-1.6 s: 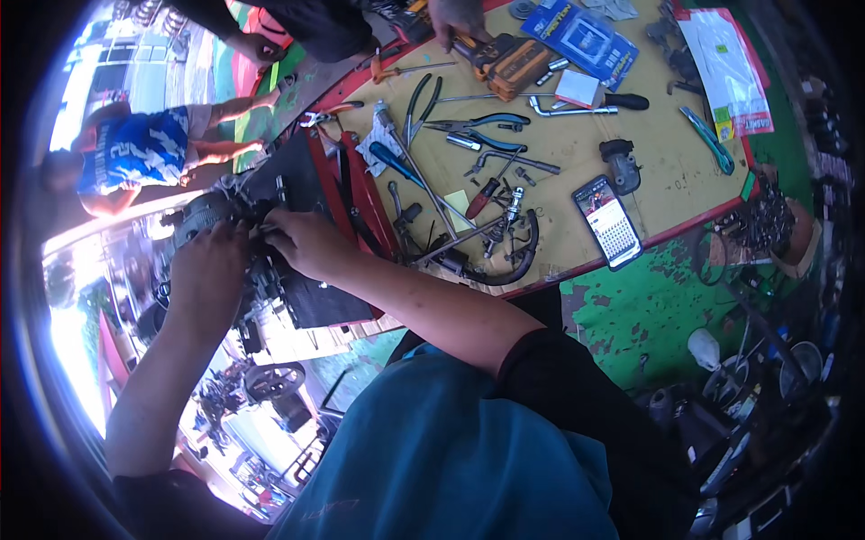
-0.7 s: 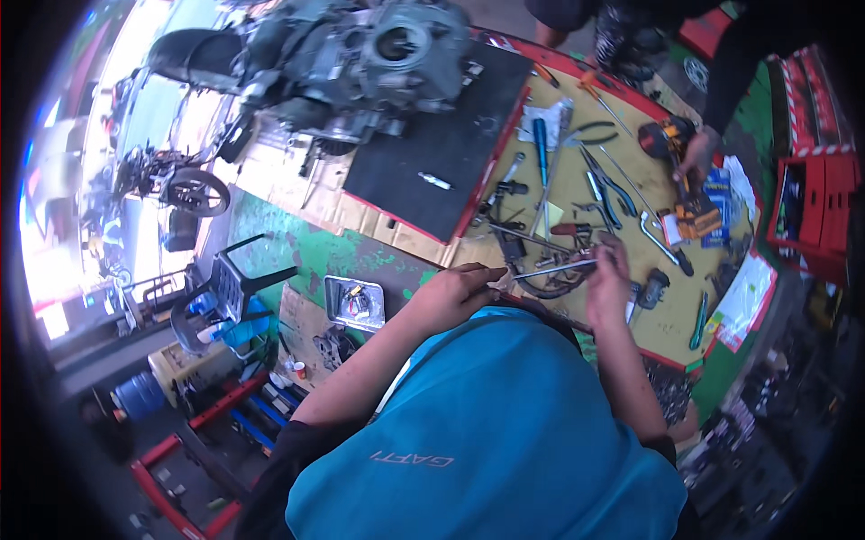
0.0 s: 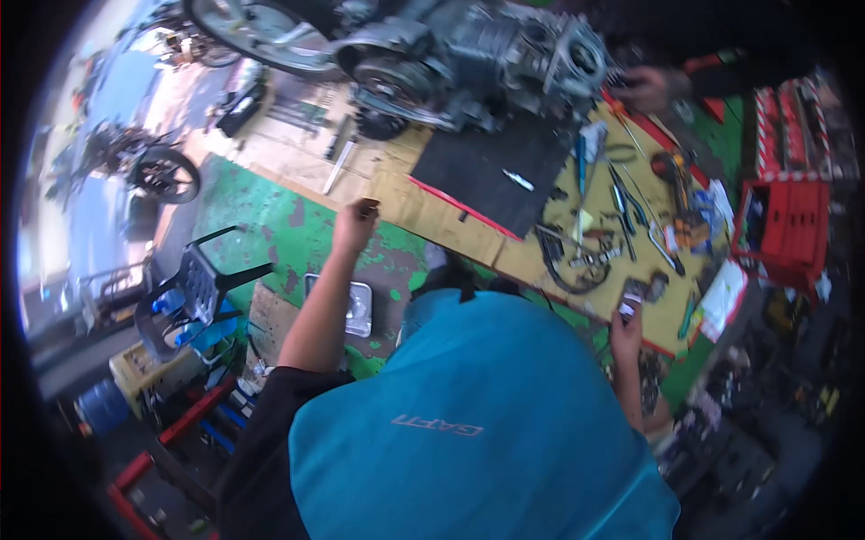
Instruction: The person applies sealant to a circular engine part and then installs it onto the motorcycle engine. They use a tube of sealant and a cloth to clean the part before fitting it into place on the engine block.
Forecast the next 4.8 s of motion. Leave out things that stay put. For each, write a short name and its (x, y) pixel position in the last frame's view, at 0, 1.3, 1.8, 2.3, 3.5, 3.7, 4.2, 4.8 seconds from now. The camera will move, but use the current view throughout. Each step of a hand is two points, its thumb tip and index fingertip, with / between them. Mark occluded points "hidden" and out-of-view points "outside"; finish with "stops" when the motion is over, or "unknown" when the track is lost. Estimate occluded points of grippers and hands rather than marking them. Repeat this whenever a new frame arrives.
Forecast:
chrome T-handle socket wrench: hidden hidden hidden hidden (626, 287) (640, 271) (632, 245) (648, 249)
small dark socket: (368, 211) (363, 163) (345, 180) (341, 176) (463, 218) stops
left hand: (376, 210)/(376, 203) (383, 163)/(379, 155) (363, 179)/(366, 174) (361, 174)/(363, 171) (375, 253)/(373, 237) (375, 273)/(372, 255) (393, 292)/(388, 276) (461, 234)/(457, 215)
right hand: (614, 312)/(625, 301) (555, 360)/(560, 362) (554, 358)/(559, 359) (555, 357)/(562, 356) (645, 272)/(654, 261) (655, 256)/(660, 250) (636, 223)/(644, 220) (658, 257)/(664, 251)

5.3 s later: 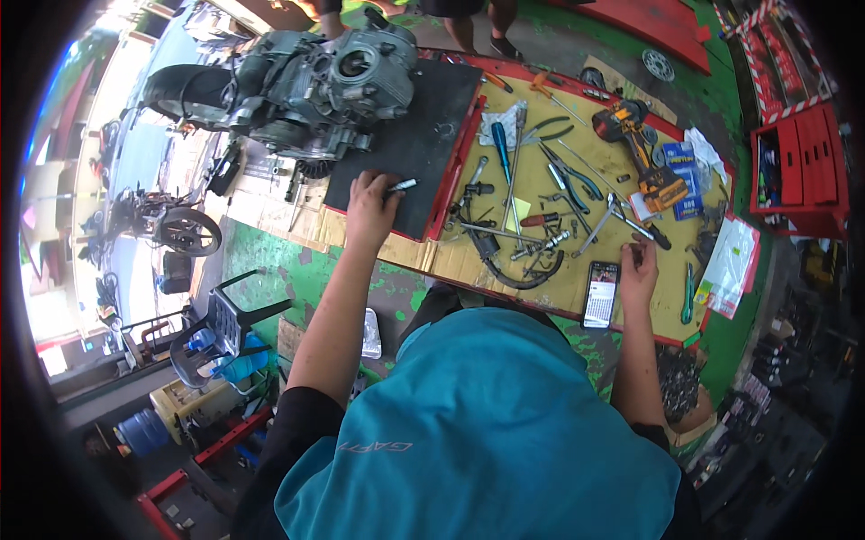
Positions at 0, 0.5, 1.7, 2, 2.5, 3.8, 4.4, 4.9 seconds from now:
spark plug: (401, 185) (438, 228) (324, 207) (341, 220) (413, 209) (395, 217) (367, 215) (361, 210)
chrome deep spark plug socket: (557, 177) (557, 177) (560, 176) (557, 171) (444, 244) (400, 230) (375, 229) (369, 226)
black ignition coil with curved cable: (503, 256) (503, 256) (503, 256) (503, 256) (503, 256) (506, 248) (512, 242) (525, 238)
left hand: (399, 195)/(396, 182) (434, 235)/(438, 216) (330, 209)/(335, 203) (341, 224)/(344, 218) (408, 219)/(413, 202) (391, 224)/(399, 213) (366, 223)/(372, 219) (359, 218)/(368, 207)
right hand: (625, 247)/(632, 238) (464, 241)/(464, 226) (554, 192)/(568, 184) (553, 179)/(566, 173) (442, 260)/(449, 238) (471, 258)/(489, 242) (512, 246)/(528, 230) (542, 235)/(550, 221)

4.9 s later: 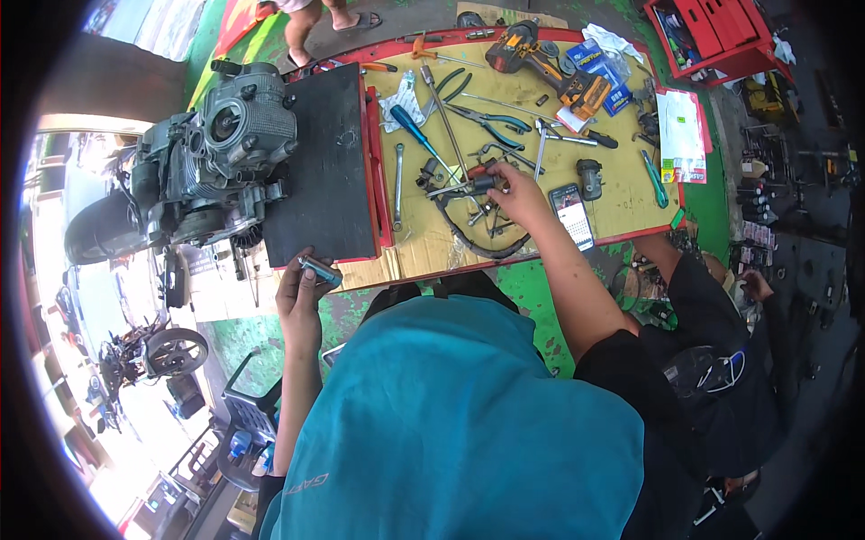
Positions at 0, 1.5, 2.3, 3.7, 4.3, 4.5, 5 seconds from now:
spark plug: (305, 261) (308, 191) (287, 179) hidden hidden hidden hidden
chrome deep spark plug socket: (322, 270) (330, 201) (306, 190) (273, 166) stops
left hand: (308, 268)/(312, 252) (313, 200)/(308, 189) (294, 197)/(294, 178) (269, 173)/(287, 175) (262, 172)/(282, 184) (259, 166)/(280, 173) (265, 167)/(284, 171)
right hand: (490, 191)/(491, 174) (342, 229)/(353, 207) (320, 213)/(328, 195) (277, 168)/(287, 186) (279, 168)/(295, 194) (274, 178)/(293, 199) (274, 170)/(293, 190)

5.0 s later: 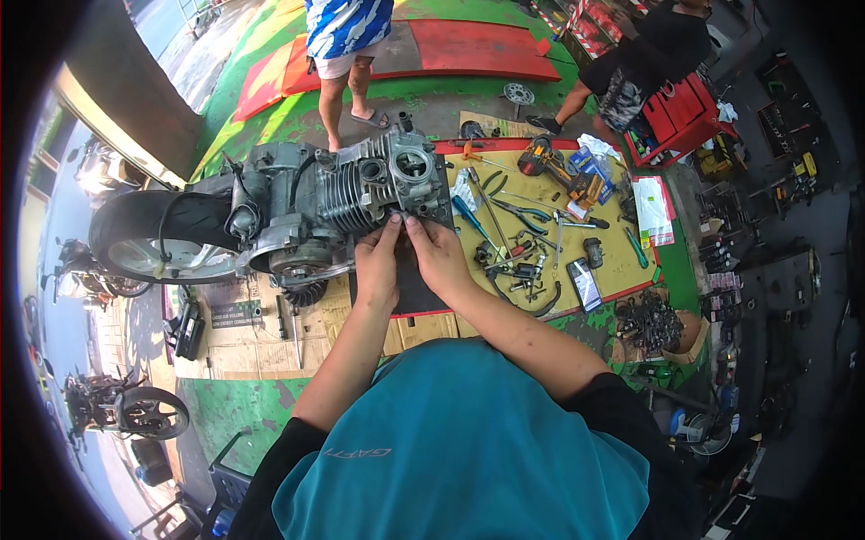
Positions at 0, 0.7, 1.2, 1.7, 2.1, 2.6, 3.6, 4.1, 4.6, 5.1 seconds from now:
chrome deep spark plug socket: (403, 216) (405, 225) (404, 225) (402, 219) (405, 221) (401, 223) (387, 227) (379, 231) (362, 239) (355, 263)
left hand: (394, 216)/(405, 224) (389, 217)/(405, 225) (394, 218)/(405, 239) (392, 219)/(407, 229) (394, 220)/(409, 233) (391, 224)/(405, 233) (378, 219)/(412, 232) (374, 229)/(393, 239) (365, 242)/(375, 247) (356, 259)/(367, 266)
right hand: (411, 218)/(409, 241) (407, 225)/(409, 241) (416, 218)/(407, 251) (410, 224)/(408, 245) (406, 226)/(407, 255) (407, 221)/(405, 252) (505, 279)/(499, 290) (549, 285)/(547, 298) (539, 274)/(541, 285) (536, 266)/(538, 275)

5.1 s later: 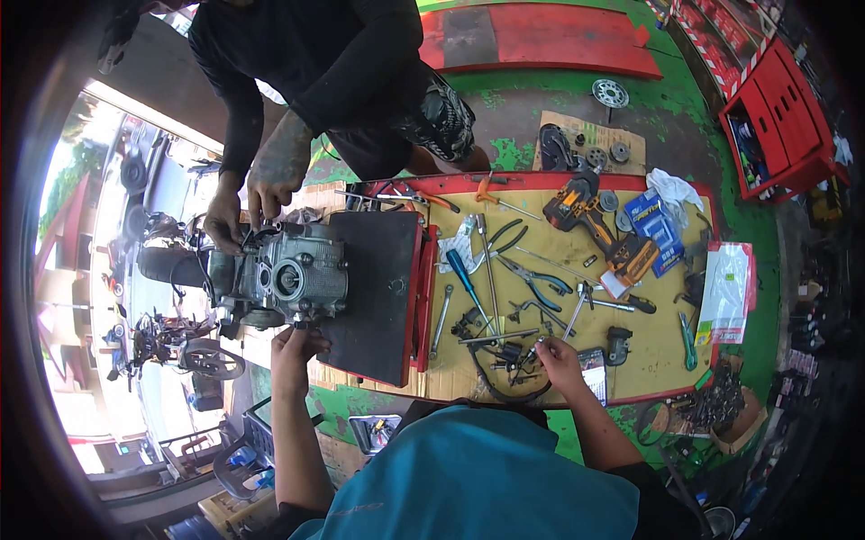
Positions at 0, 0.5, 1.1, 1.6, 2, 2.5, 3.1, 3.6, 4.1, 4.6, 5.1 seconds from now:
chrome deep spark plug socket: (300, 325) (296, 325) (296, 316) (308, 305) (317, 301) (316, 296) (318, 294) (319, 296) (310, 298) stops
left hand: (299, 323)/(314, 328) (286, 324)/(300, 324) (286, 318)/(307, 319) (305, 308)/(321, 312) (314, 303)/(335, 306) (317, 304)/(337, 304) (317, 299)/(347, 299) (324, 297)/(338, 302) (302, 298)/(326, 302) (299, 300)/(328, 301) (309, 297)/(331, 301)
right hand: (538, 344)/(539, 354) (541, 343)/(542, 354) (543, 362)/(546, 368) (547, 382)/(553, 388) (550, 393)/(557, 399) (547, 393)/(554, 400) (543, 390)/(548, 392) (554, 388)/(559, 390) (540, 395)/(548, 396) (535, 387)/(545, 387) (538, 382)/(546, 384)

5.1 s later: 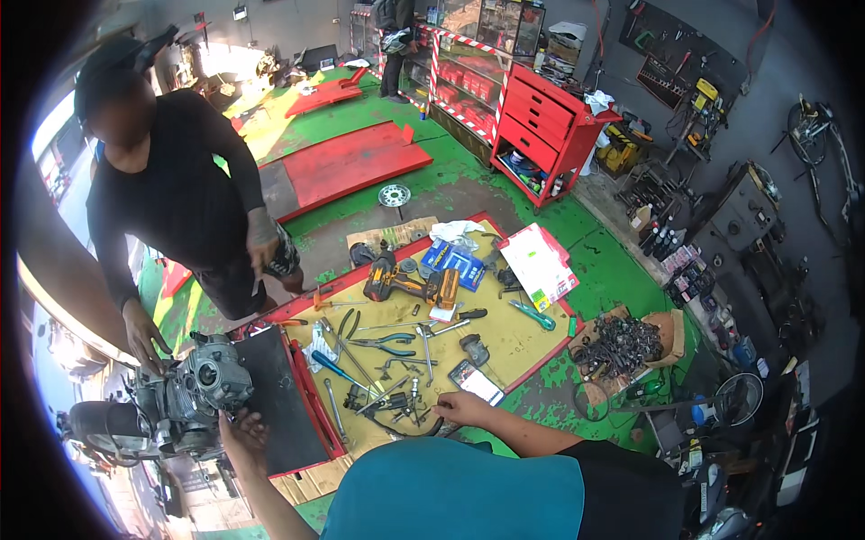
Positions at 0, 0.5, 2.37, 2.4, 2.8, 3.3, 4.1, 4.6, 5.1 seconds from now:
right hand: (434, 410)/(444, 411) (443, 411)/(451, 411) (445, 403)/(454, 406) (445, 403)/(453, 406) (441, 404)/(449, 406) (441, 403)/(450, 406) (441, 405)/(450, 407) (398, 378)/(409, 373) (365, 225)/(342, 195)

